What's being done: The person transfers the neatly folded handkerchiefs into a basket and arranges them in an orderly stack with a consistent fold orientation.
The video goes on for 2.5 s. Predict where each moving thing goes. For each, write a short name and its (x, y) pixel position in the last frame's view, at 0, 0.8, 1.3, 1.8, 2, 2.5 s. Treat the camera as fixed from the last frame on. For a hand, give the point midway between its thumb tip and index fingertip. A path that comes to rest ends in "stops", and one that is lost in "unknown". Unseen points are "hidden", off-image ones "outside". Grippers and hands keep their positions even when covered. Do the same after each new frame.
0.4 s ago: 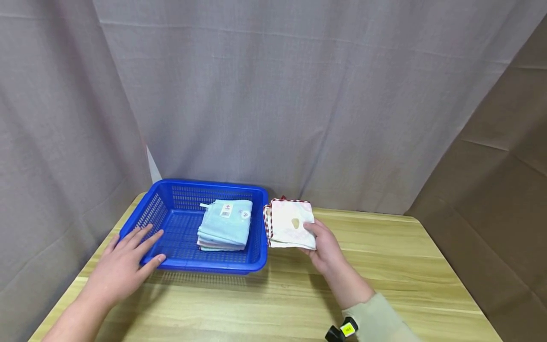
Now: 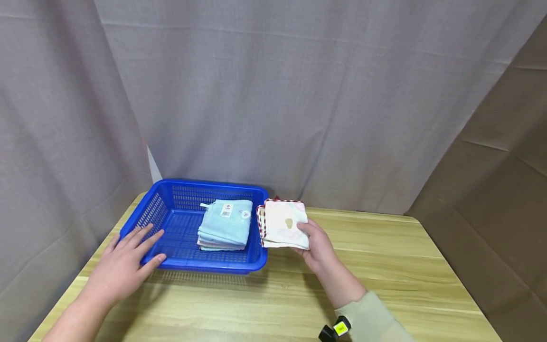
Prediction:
stack of folded white handkerchiefs with red striped trim: (284, 223) (273, 217) (263, 214) (253, 212) (249, 212) hidden
right hand: (306, 219) (293, 213) (285, 210) (275, 208) (271, 206) unknown

